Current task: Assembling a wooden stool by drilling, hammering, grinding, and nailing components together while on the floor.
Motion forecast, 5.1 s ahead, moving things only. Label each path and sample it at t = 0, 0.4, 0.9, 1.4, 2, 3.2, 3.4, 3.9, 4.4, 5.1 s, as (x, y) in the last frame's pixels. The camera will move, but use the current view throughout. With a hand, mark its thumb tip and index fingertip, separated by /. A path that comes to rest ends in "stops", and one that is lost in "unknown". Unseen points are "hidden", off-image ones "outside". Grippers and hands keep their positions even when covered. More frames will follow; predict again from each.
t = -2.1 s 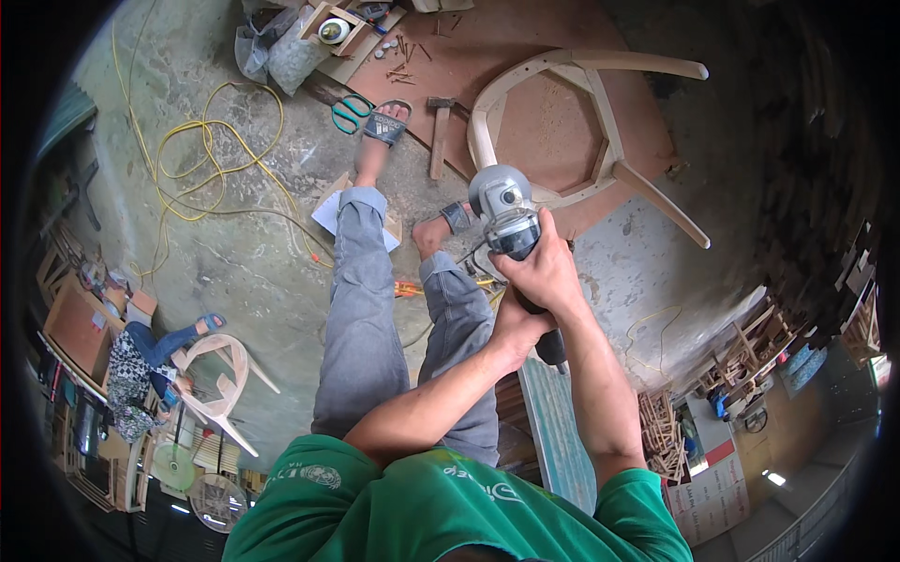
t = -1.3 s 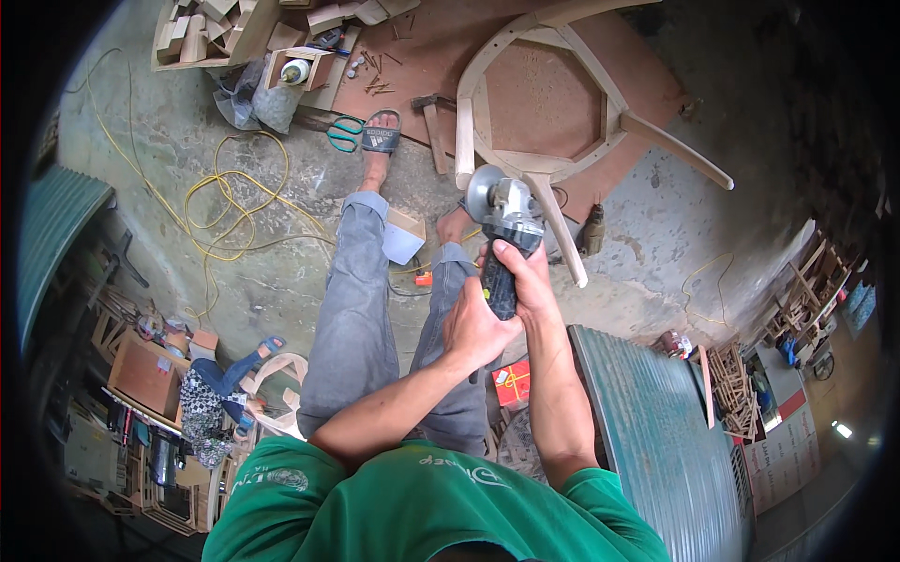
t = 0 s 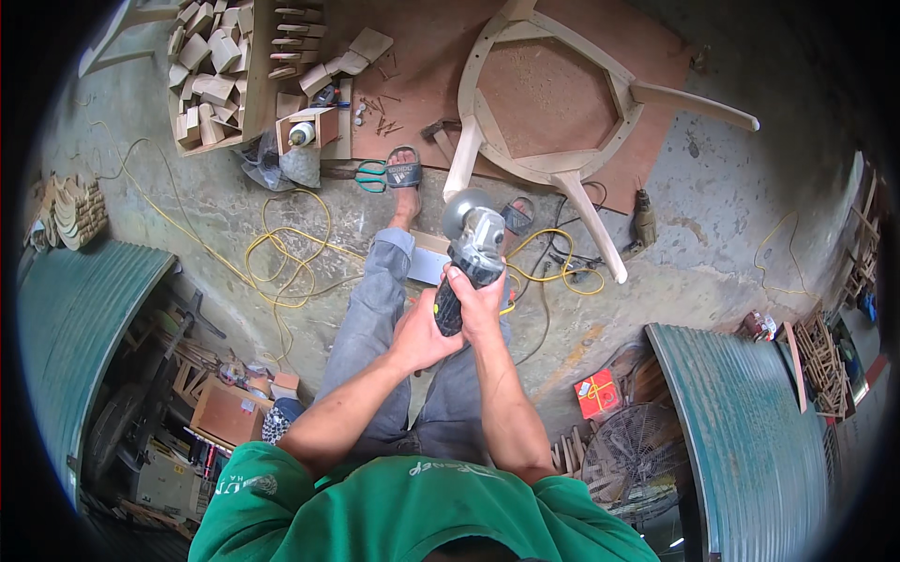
black angle grinder: (471, 261) (524, 256) (594, 237) (673, 315) (605, 324) (591, 291) (594, 288) stops
left hand: (464, 336)/(442, 299) (485, 361)/(495, 305) (533, 333)/(560, 292) (621, 357)/(624, 319) (465, 247)/(478, 236) (418, 177)/(421, 159) (424, 177)/(429, 159) (445, 198)/(452, 182) (436, 202)/(446, 189) (439, 206)/(449, 192)
right hand: (453, 270)/(475, 255) (503, 254)/(526, 239) (582, 224)/(599, 216) (660, 310)/(658, 308) (600, 317)/(596, 315) (573, 285)/(578, 290) stops

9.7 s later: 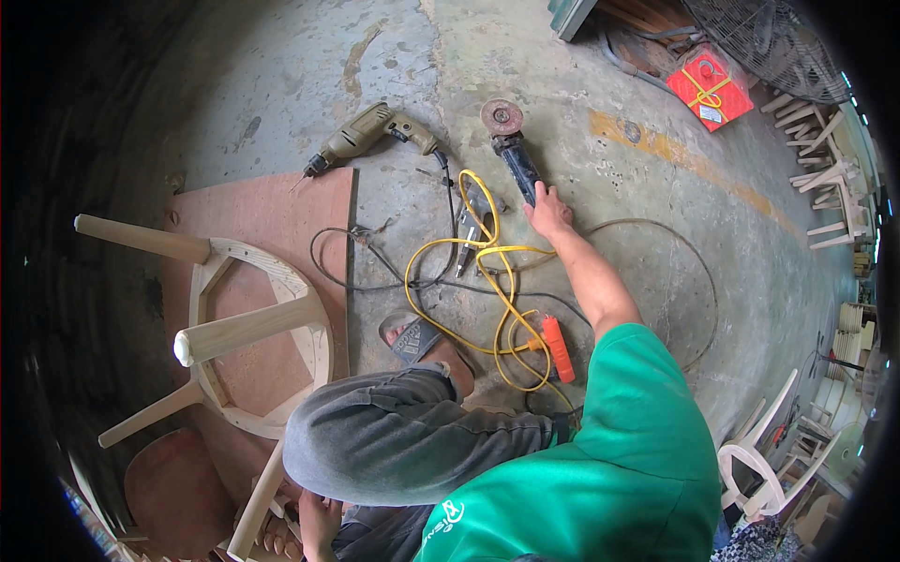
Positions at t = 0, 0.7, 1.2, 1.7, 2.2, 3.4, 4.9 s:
black angle grinder: (513, 157) (502, 161) (503, 159) (527, 156) (533, 156) (512, 158) (525, 173)
left hand: (338, 493)/(328, 478) (337, 494)/(332, 481) (336, 493)/(329, 480) (340, 495)/(331, 479) (339, 497)/(332, 482) (338, 495)/(328, 479) (456, 465)/(462, 454)
right hand: (527, 206)/(539, 190) (517, 215)/(518, 201) (517, 214)/(520, 199) (527, 196)/(545, 171) (541, 180)/(543, 181) (519, 207)/(535, 181) (544, 340)/(563, 315)

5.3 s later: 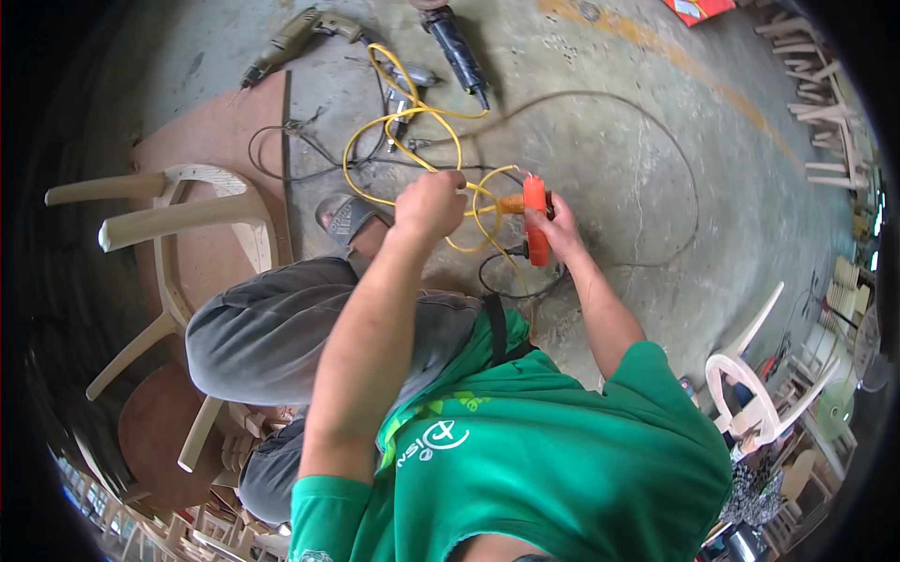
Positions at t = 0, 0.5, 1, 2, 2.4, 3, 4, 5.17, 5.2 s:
orange power strip: (536, 219) (545, 215) (547, 205) (542, 241) (532, 261) stops
yellow cord with orange plug: (415, 140) (419, 159) (413, 153) (377, 145) (368, 152) (541, 94) (541, 61) stops
left hand: (460, 196)/(462, 191) (522, 212)/(514, 194) (499, 195)/(500, 192) (267, 118)/(310, 95) (93, 230)/(142, 136) outside (267, 467)/(260, 451) (298, 405)/(295, 408) (293, 404)/(290, 405)
right hand: (528, 211)/(532, 202) (541, 208)/(539, 184) (551, 196)/(537, 167) (518, 186)/(531, 164) (406, 135)/(416, 97) (415, 164)/(412, 161) (371, 145)/(367, 137) (301, 352)/(289, 342) (304, 342)/(291, 331)

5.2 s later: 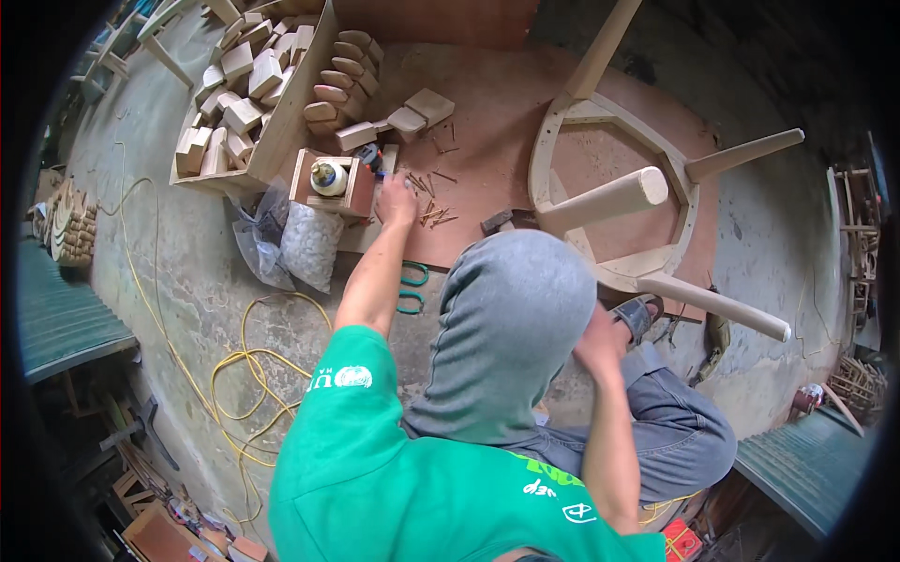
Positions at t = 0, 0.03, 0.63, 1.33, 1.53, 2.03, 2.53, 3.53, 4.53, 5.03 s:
claw hammer with wooden handle: (506, 221) (506, 221) (508, 251) (530, 272) (526, 274) (563, 305) (718, 296) (676, 212) (685, 214) (846, 337)
small white foot glide: hidden hidden hidden (583, 124) (677, 182) (663, 176) (683, 188) (680, 191) stops
left hand: (410, 187)/(404, 178) (415, 181)/(411, 174) (399, 184)/(399, 181) (557, 132)/(583, 111) (636, 175)/(677, 162) (631, 165)/(660, 161) (658, 184)/(685, 175) (657, 187)/(681, 100) (642, 214)/(627, 202) (634, 213)/(622, 195)
right hand: (566, 322)/(574, 304) (562, 316)/(571, 300) (523, 307)/(530, 282) (546, 321)/(543, 309) (548, 322)/(549, 309) (590, 367)/(597, 348) (703, 402)/(714, 382) (726, 337)/(740, 334) (721, 343)/(742, 334) (812, 407)/(815, 397)

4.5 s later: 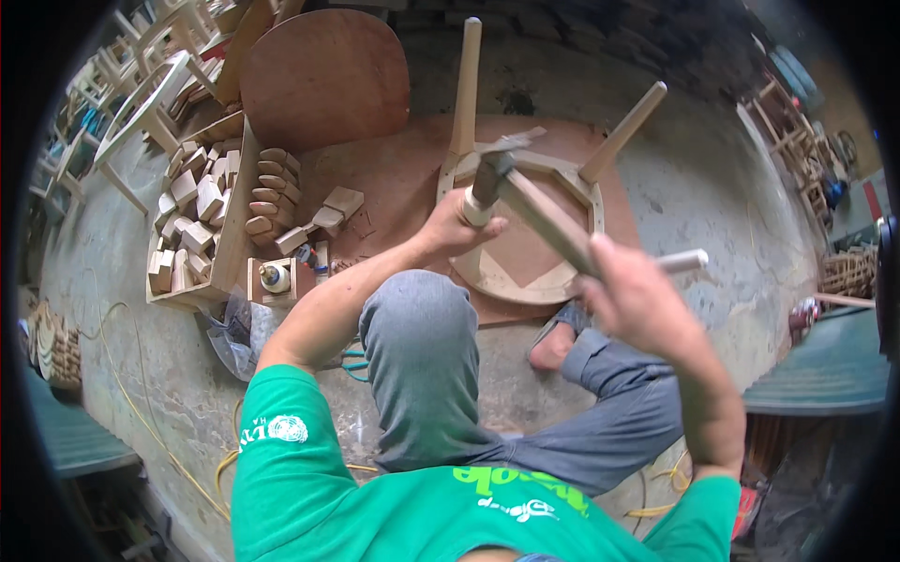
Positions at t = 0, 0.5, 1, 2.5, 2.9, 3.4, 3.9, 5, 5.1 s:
claw hammer with wooden handle: (541, 215) (753, 226) (626, 407) (571, 379) (533, 327) (364, 321) hidden hidden hidden
left hand: (504, 233)/(489, 228) (497, 234)/(483, 225) (490, 247)/(482, 231) (442, 314)/(445, 305) (506, 335)/(523, 318) (351, 353)/(350, 339) (352, 401)/(356, 391) (392, 292)/(397, 289) (433, 305)/(439, 303)
right hand: (583, 291)/(599, 274) (736, 296)/(739, 288) (594, 410)/(596, 398) (568, 408)/(570, 399) (563, 343)/(541, 336) (523, 353)/(518, 357) (485, 377)/(482, 377) (590, 411)/(608, 408) (596, 404)/(611, 407)

